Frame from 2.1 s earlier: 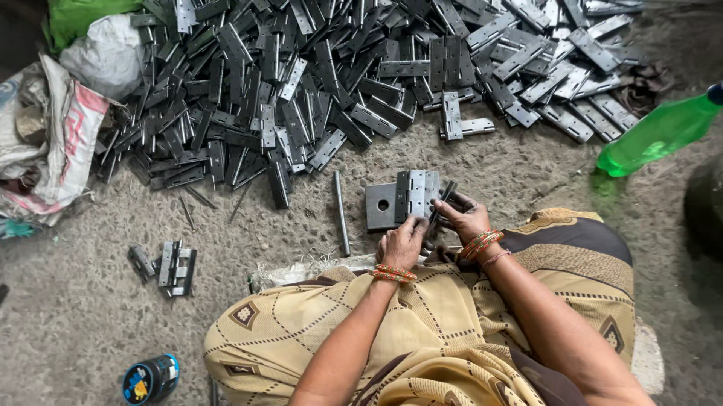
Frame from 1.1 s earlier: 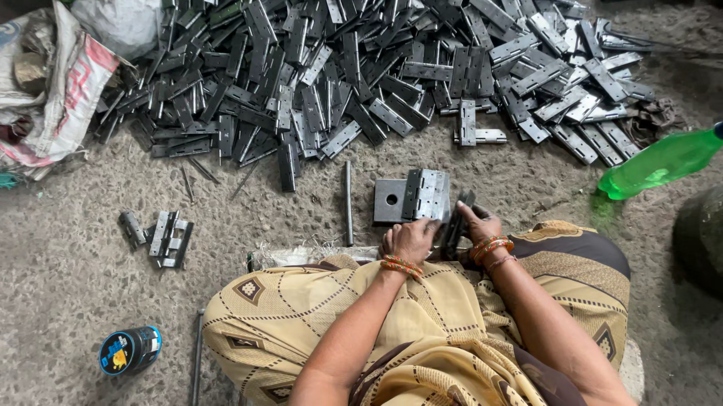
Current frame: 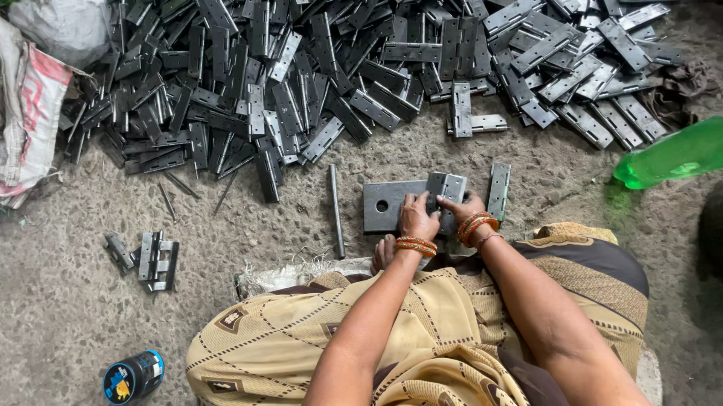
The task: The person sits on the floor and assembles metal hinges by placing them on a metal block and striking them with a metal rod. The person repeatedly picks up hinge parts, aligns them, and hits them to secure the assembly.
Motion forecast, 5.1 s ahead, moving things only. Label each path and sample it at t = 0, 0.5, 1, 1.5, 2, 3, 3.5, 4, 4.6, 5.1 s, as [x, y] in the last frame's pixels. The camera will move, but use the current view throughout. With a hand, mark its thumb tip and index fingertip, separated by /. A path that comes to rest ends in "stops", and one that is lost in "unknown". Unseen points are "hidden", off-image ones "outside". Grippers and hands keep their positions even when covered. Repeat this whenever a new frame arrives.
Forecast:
metal rod: [337, 211] [337, 211] [337, 211] [337, 205] [332, 199] [392, 175] [418, 190] [231, 116] [386, 174] [425, 198]
stack of steel hinges: [445, 196] [437, 182] [427, 201] [437, 195] [441, 196] [438, 192] [431, 193] [431, 192] [430, 193] [429, 200]
left hand: [438, 214]/[426, 192] [429, 202]/[413, 178] [412, 206]/[412, 185] [347, 234]/[333, 224] [341, 206]/[343, 218] [402, 202]/[409, 190] [411, 220]/[405, 215] [337, 209]/[337, 183] [387, 212]/[384, 201] [410, 229]/[406, 219]
right hand: [439, 197]/[455, 192] [433, 197]/[449, 176] [420, 216]/[419, 188] [425, 205]/[426, 187] [431, 204]/[436, 186] [429, 204]/[433, 184] [423, 204]/[429, 184] [425, 205]/[431, 185] [422, 206]/[427, 184] [421, 208]/[425, 186]

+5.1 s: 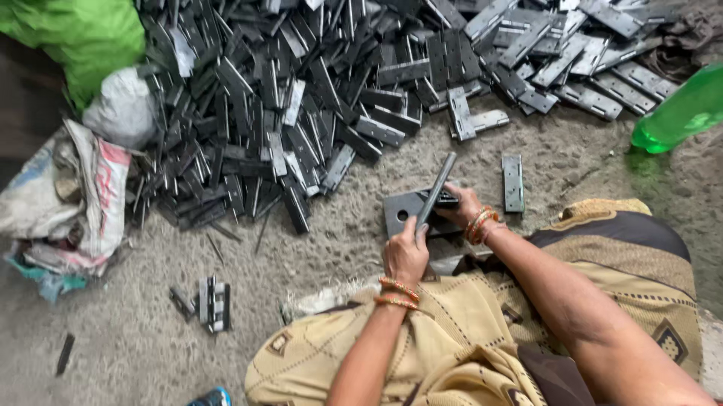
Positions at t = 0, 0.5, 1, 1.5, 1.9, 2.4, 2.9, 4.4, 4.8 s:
metal rod: [434, 196] [181, 173] [378, 208] [361, 228] [367, 226] [365, 224] [360, 225] [360, 188] [333, 218]
steel hinge: [513, 183] [513, 183] [513, 183] [513, 183] [513, 183] [513, 183] [510, 176] [426, 205] [427, 203]
stack of steel hinges: [442, 200] [441, 193] [443, 199] [469, 202] outside outside hidden hidden hidden
left hand: [422, 224]/[417, 216] [324, 212]/[315, 186] [376, 224]/[375, 226] [353, 253]/[348, 251] [362, 249]/[357, 246] [359, 250]/[356, 246] [358, 253]/[350, 248] [359, 209]/[358, 213] [365, 212]/[365, 204]
right hand: [435, 208]/[435, 187] [435, 205]/[438, 183] [437, 206]/[438, 189] [471, 190]/[475, 197] [717, 128]/outside outside [496, 191]/[529, 177] [436, 211]/[442, 202] [439, 209]/[446, 202]

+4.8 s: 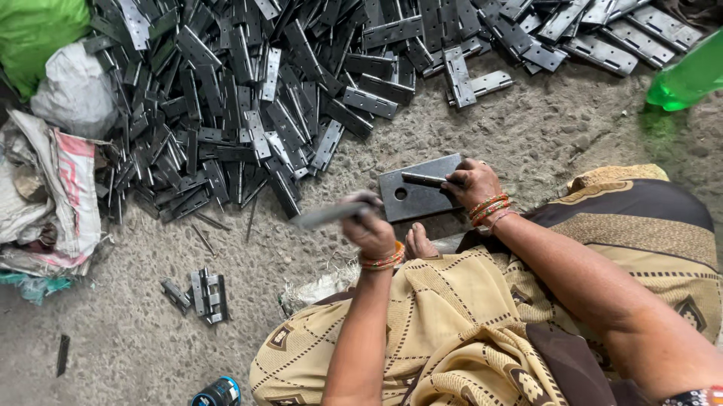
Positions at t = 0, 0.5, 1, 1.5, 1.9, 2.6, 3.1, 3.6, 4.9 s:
metal rod: [333, 212] [382, 165] [408, 185] [372, 172] [403, 201] [394, 190] [388, 203] [392, 199] [419, 174]
steel hinge: [429, 180] [434, 172] [434, 175] [435, 176] [452, 170] [454, 173] [459, 169] [449, 170] [445, 166]
left hand: [369, 203]/[368, 193] [381, 190]/[381, 194] [406, 202]/[396, 207] [374, 202]/[373, 207] [393, 216]/[387, 220] [390, 216]/[386, 217] [386, 223]/[380, 229] [390, 221]/[382, 227] [415, 205]/[411, 200]
right hand: [443, 186]/[450, 178] [445, 182]/[450, 175] [451, 185]/[452, 180] [445, 188]/[461, 166] [458, 184]/[478, 169] [454, 190]/[469, 169] [458, 173]/[462, 163] [445, 171]/[449, 157] [438, 175]/[441, 166]

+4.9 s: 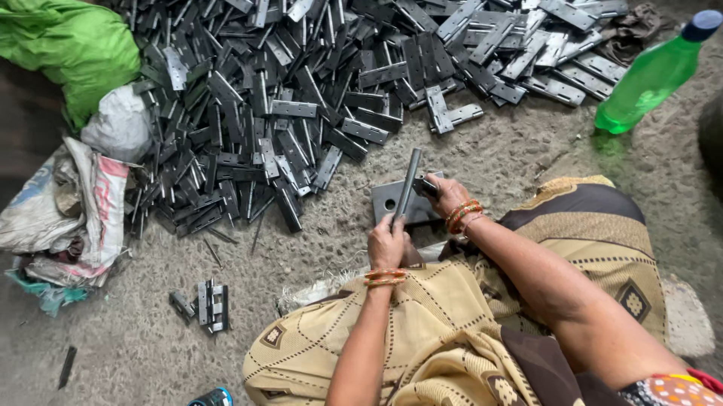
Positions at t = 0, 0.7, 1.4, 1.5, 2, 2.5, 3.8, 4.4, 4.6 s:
metal rod: [404, 193] [405, 194] [136, 317] [205, 310] [316, 149] [406, 186] [317, 157] [375, 215] [354, 217]
steel hinge: [427, 187] [420, 190] [424, 190] [423, 191] [420, 187] [420, 191] [415, 192] [441, 199] [458, 200]
left hand: [401, 219]/[398, 216] [406, 200]/[400, 198] [197, 303]/[195, 256] [295, 225]/[327, 217] [332, 193]/[339, 188] [407, 214]/[398, 205] [343, 207]/[342, 200] [395, 228]/[392, 235] [375, 221]/[376, 230]
right hand: [423, 196]/[425, 189] [421, 198]/[422, 191] [425, 196]/[426, 187] [424, 198]/[424, 188] [422, 194]/[422, 186] [421, 200]/[413, 187] [419, 196]/[411, 186] [443, 200]/[444, 189] [454, 196]/[457, 192]

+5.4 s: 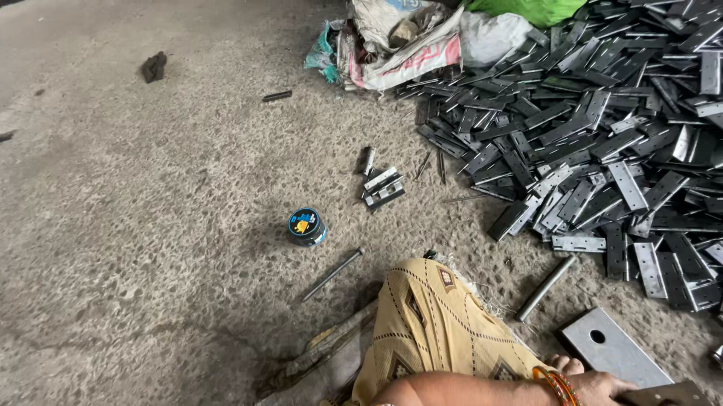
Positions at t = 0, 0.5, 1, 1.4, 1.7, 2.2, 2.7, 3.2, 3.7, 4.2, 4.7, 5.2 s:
steel hinge: [667, 396] outside outside hidden hidden hidden hidden hidden hidden hidden hidden hidden
left hand: outside/[639, 392] outside [651, 396]/[650, 397] [653, 357]/[656, 372] [670, 339]/[674, 354] [512, 205]/[520, 214] [637, 337]/[646, 332] [499, 323]/[510, 312] [502, 320]/[510, 319] [548, 317]/[555, 310] [671, 278]/[673, 279] outside

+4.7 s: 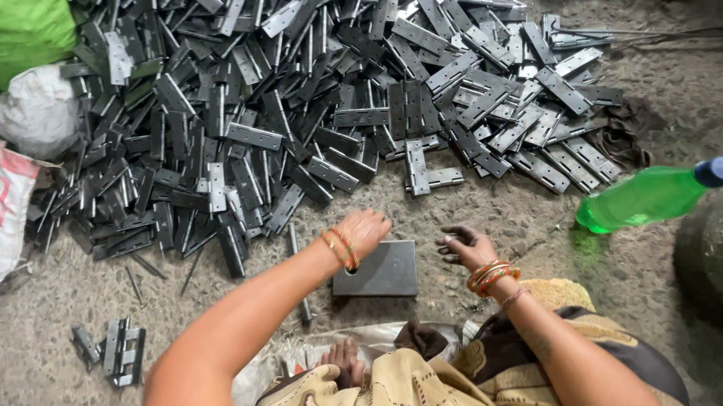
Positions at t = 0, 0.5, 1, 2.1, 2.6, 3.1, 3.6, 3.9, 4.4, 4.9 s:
steel hinge: [417, 167] [418, 172] [391, 194] [369, 221] [268, 120] [385, 255] [410, 259] [409, 261] [398, 266] [393, 267]
left hand: [377, 231]/[380, 229] [417, 166]/[425, 156] [377, 192]/[377, 186] [369, 221]/[365, 225] [317, 161]/[305, 150] [380, 272]/[372, 263] [398, 264]/[392, 263] [390, 263]/[391, 264] [390, 275]/[385, 270] [390, 231]/[388, 218]
right hand: [447, 238]/[444, 231] [424, 248]/[419, 240] [420, 252]/[415, 246] [415, 259]/[410, 254] [409, 274]/[403, 271] [405, 262]/[402, 261] [412, 257]/[409, 251] [418, 256]/[411, 251] [411, 263]/[414, 246] [412, 265]/[414, 250]

